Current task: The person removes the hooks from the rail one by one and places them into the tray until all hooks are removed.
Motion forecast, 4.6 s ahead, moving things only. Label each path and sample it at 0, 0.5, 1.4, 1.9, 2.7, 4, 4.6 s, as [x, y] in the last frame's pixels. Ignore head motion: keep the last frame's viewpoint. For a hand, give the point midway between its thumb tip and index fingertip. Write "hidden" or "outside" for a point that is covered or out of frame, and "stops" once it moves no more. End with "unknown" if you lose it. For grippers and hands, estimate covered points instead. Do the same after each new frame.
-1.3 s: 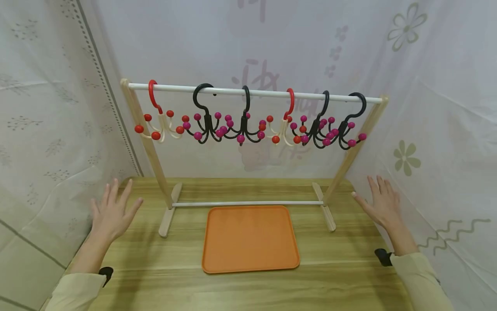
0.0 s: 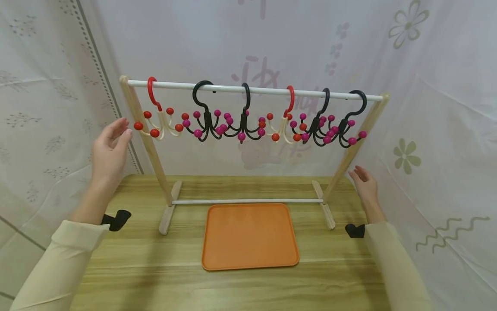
cream claw hanger with red hook and balls: [160, 113] [160, 113] [160, 112] [157, 110] [152, 118] [204, 183] [225, 205]
left hand: [119, 124] [132, 106] [149, 93] [146, 87] [142, 98] [198, 172] [219, 195]
right hand: [351, 168] [346, 159] stops

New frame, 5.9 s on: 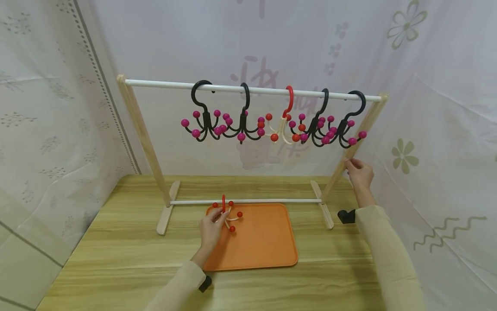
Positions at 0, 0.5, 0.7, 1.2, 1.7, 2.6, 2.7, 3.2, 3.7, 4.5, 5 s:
black claw hanger with magenta balls: [206, 116] [206, 116] [206, 116] [206, 116] [206, 116] [206, 115] [206, 116] [201, 114] [197, 109] [194, 136] [208, 157]

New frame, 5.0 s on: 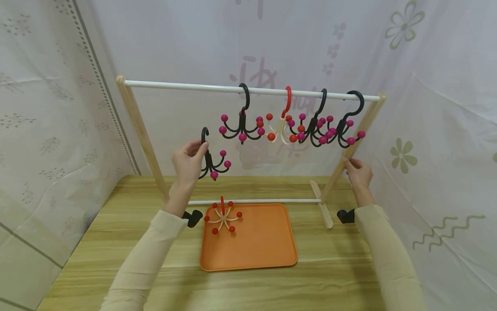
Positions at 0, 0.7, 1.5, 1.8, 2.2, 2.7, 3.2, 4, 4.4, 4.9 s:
black claw hanger with magenta balls: [208, 157] [235, 179] [250, 205] [249, 208] [249, 211] [250, 216] stops
left hand: [200, 142] [229, 167] [246, 194] [245, 198] [245, 202] [248, 209] [249, 213] [216, 165] [186, 147] [148, 135]

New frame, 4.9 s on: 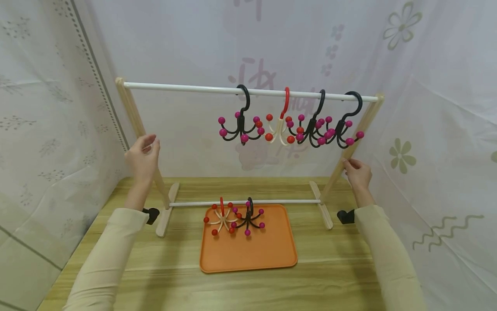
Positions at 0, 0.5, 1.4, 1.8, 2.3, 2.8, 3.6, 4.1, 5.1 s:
left hand: [147, 136] [126, 137] [139, 147] stops
right hand: [342, 158] [342, 158] [342, 159] [341, 165] [318, 160] [301, 145] [282, 122] [262, 114] [240, 102]

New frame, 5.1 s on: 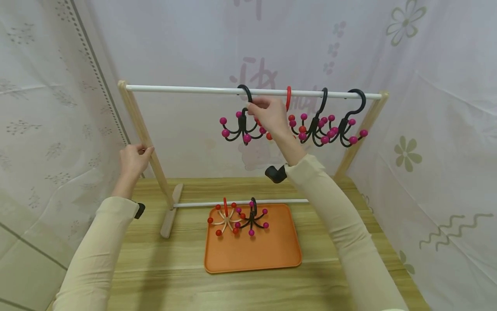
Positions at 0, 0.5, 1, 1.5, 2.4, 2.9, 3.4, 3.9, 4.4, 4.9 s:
black claw hanger with magenta balls: [243, 118] [236, 113] [229, 135] [242, 163] [273, 194] [280, 207] [278, 214] stops
right hand: [241, 102] [236, 98] [230, 120] [243, 152] [274, 189] [279, 202] [276, 211] [275, 211] [292, 184] [294, 126]

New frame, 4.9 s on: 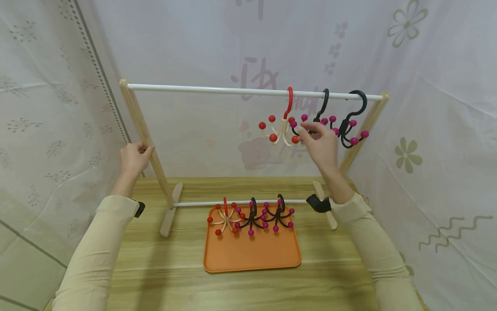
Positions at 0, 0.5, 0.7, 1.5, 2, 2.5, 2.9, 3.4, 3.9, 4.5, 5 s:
cream claw hanger with red hook and balls: [285, 119] [285, 119] [285, 120] [281, 114] [271, 143] [263, 168] [256, 185] [245, 209] [233, 231] [224, 242] [224, 248]
right hand: [295, 127] [283, 104] [283, 101] [281, 100] [271, 130] [260, 158] [252, 178] [239, 203] [227, 227] [217, 240] [216, 245]

